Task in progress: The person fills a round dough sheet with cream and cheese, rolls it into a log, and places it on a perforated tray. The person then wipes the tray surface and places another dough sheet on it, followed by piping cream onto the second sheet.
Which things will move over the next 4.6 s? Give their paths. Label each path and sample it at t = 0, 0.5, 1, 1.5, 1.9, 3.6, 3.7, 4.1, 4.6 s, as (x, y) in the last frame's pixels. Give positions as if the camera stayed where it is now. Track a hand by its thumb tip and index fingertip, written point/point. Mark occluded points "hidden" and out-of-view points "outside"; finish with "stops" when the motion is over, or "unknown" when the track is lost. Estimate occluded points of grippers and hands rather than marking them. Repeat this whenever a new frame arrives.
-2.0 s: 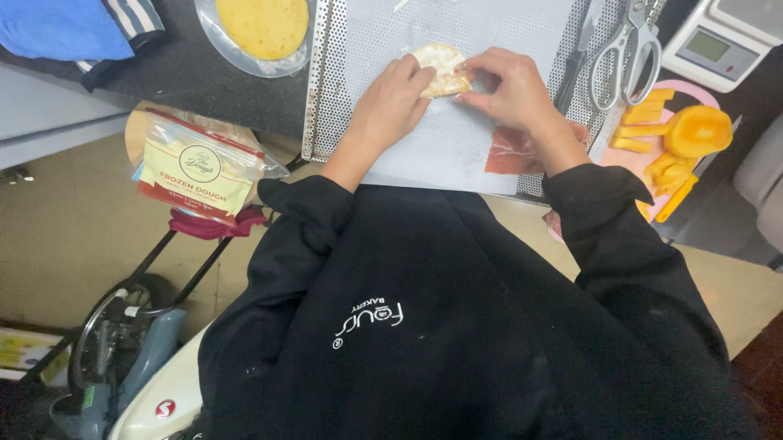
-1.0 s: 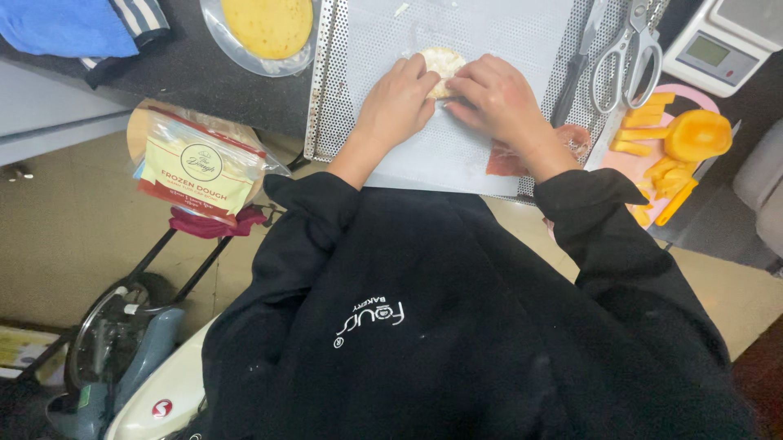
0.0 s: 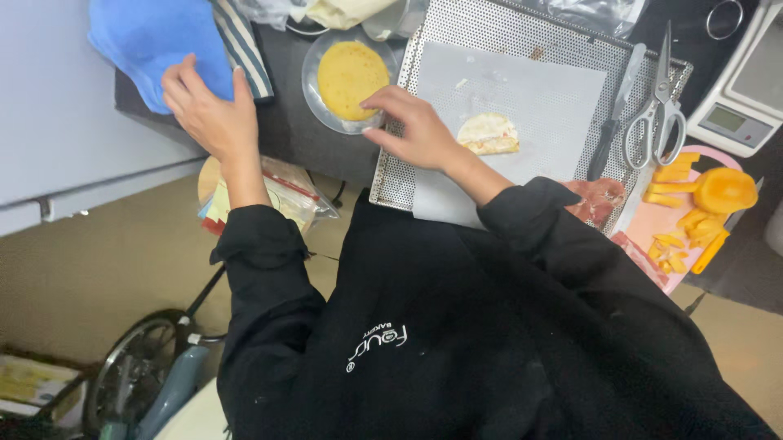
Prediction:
blue cloth: (165, 46) (164, 51) (291, 109) (174, 45) stops
white paper tissue: hidden hidden hidden hidden hidden hidden hidden (639, 374) (520, 219)
left hand: (234, 77)/(196, 64) (179, 108)/(172, 102) (249, 114)/(231, 118) (324, 48)/(311, 15) (610, 185)/(620, 155) (685, 407)/(660, 421) (689, 403)/(693, 401) (641, 364)/(632, 347) (484, 228)/(477, 212)
right hand: (370, 135)/(365, 109) (282, 109)/(269, 60) (314, 122)/(314, 105) (568, 202)/(579, 159) outside unknown

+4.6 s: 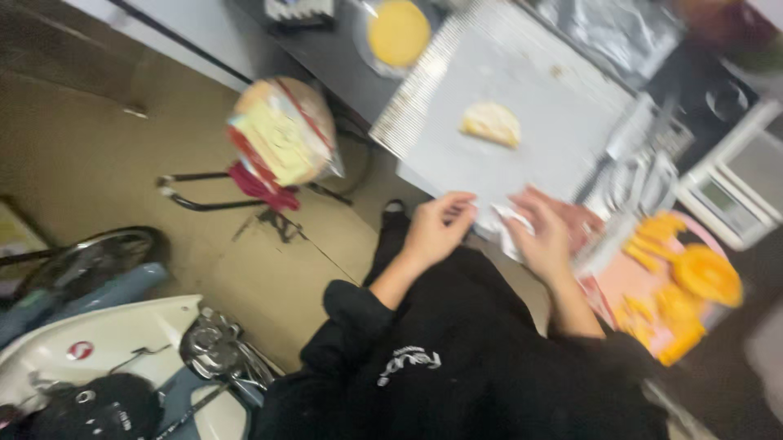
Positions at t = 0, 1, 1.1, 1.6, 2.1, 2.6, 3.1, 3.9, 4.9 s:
cream-filled dough sheet: (491, 125) (504, 133) (504, 133) (501, 132) (500, 130) (504, 125) (507, 127) (506, 126) (507, 115)
white paper tissue: (508, 229) (478, 129) (478, 132) (498, 138) (518, 138) (553, 167) (563, 150) (628, 135) (628, 135)
left hand: (472, 212)/(472, 198) (471, 161)/(488, 136) (472, 159)/(489, 139) (477, 158)/(486, 143) (478, 158)/(485, 144) (482, 159)/(491, 139) (484, 153)/(496, 137) (487, 167)/(498, 144) (486, 164)/(498, 144)
right hand: (510, 220)/(512, 207) (478, 158)/(485, 143) (476, 158)/(484, 143) (500, 158)/(507, 151) (530, 165)/(536, 155) (561, 191)/(563, 181) (566, 159)/(581, 146) (503, 175)/(518, 166) (572, 173)/(589, 151)

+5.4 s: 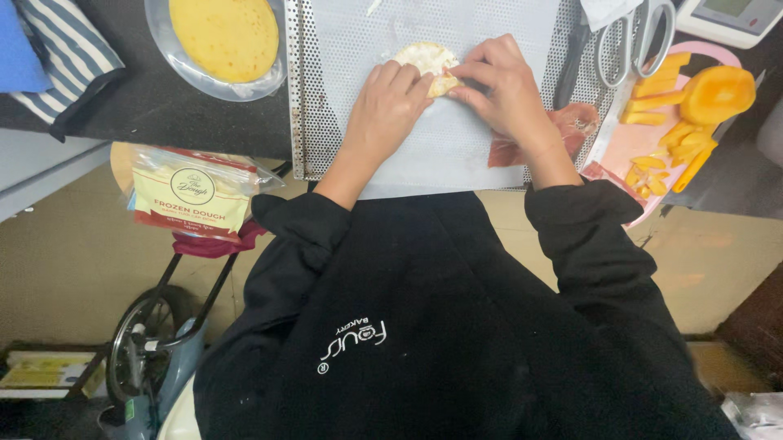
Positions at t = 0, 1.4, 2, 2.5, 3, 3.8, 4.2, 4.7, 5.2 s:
white paper tissue: (608, 11) (608, 11) outside outside hidden hidden hidden hidden hidden
left hand: (431, 106)/(431, 77) (397, 101)/(385, 60) (531, 56)/(548, 7) outside outside (412, 91)/(410, 80) (415, 100)/(415, 77) (415, 85)/(414, 67) (415, 92)/(419, 68)
right hand: (453, 96)/(453, 72) (567, 31)/outside outside (488, 6)/(491, 1) outside (427, 90)/(430, 70) (440, 97)/(439, 74) (439, 81)/(435, 61) (442, 89)/(435, 67)

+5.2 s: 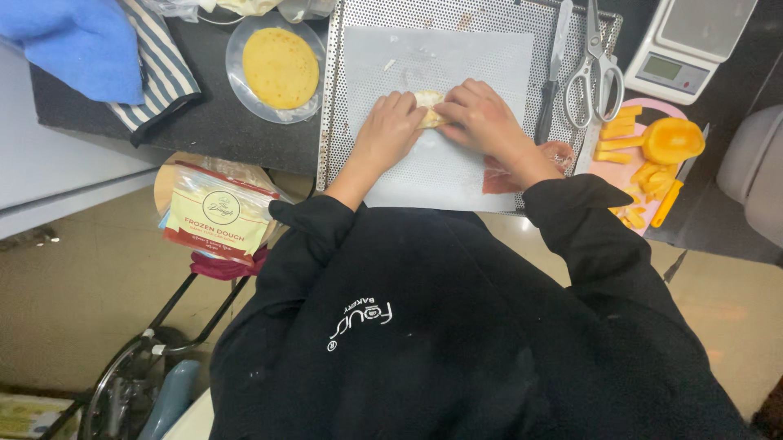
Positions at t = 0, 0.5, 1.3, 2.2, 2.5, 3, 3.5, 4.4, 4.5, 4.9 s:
left hand: (421, 132)/(425, 113) (420, 124)/(419, 115) (418, 132)/(418, 118) (414, 140)/(411, 118) (420, 136)/(418, 120) (422, 129)/(430, 115) (416, 132)/(433, 116) (420, 128)/(419, 114) (418, 125)/(419, 111) (416, 115)/(415, 105)
right hand: (444, 129)/(438, 111) (444, 125)/(438, 108) (438, 126)/(433, 110) (442, 128)/(435, 108) (441, 127)/(435, 112) (441, 127)/(440, 108) (439, 126)/(440, 107) (443, 122)/(437, 104) (442, 120)/(437, 101) (441, 111)/(437, 97)

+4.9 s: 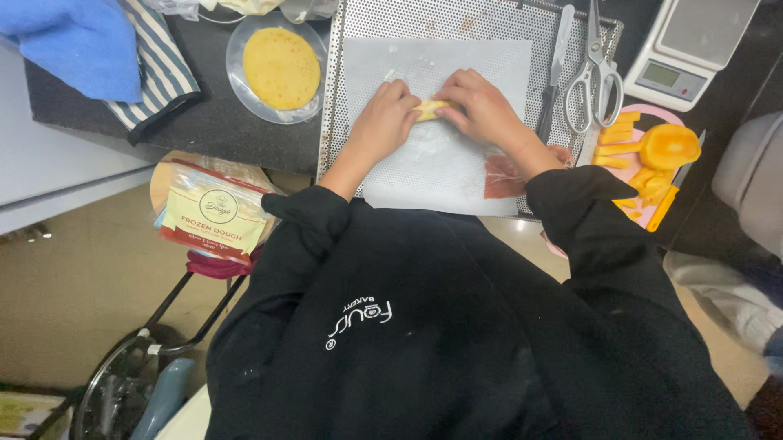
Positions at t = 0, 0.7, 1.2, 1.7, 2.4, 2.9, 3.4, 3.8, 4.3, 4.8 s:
cream-filled dough sheet: (428, 110) (427, 111) (426, 110) (429, 110) (430, 112) (435, 112) (435, 108) (445, 110) (445, 113) (453, 145)
left hand: (417, 117)/(416, 107) (419, 123)/(421, 105) (417, 123)/(415, 105) (410, 127)/(414, 107) (417, 134)/(420, 102) (422, 126)/(431, 93) (432, 127)/(425, 98) (430, 120)/(435, 106) (440, 138)/(443, 110) (445, 160)/(464, 126)
right hand: (442, 114)/(438, 99) (437, 121)/(433, 101) (432, 120)/(429, 100) (442, 121)/(438, 100) (453, 112)/(464, 97) (451, 121)/(437, 119) (443, 127)/(440, 113) (443, 123)/(446, 109) (447, 131)/(463, 115) (458, 155)/(476, 125)

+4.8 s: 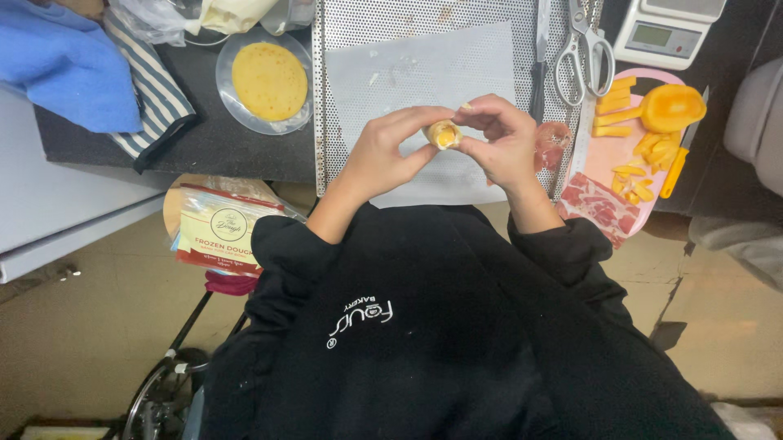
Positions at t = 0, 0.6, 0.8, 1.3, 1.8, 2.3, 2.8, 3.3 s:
cream-filled dough sheet: (443, 133) (455, 153) (456, 159) (462, 167) (457, 161) (463, 140) stops
left hand: (437, 148)/(449, 111) (444, 163)/(464, 130) (446, 172)/(463, 136) (448, 179)/(468, 144) (461, 183)/(470, 133) (465, 155)/(451, 115) (456, 150)/(445, 106) (451, 156)/(445, 110)
right hand: (450, 143)/(465, 110) (443, 157)/(459, 100) (448, 163)/(464, 106) (445, 159)/(464, 108) (447, 182)/(463, 117) (435, 145)/(477, 106) (441, 140)/(480, 110) (446, 142)/(485, 114)

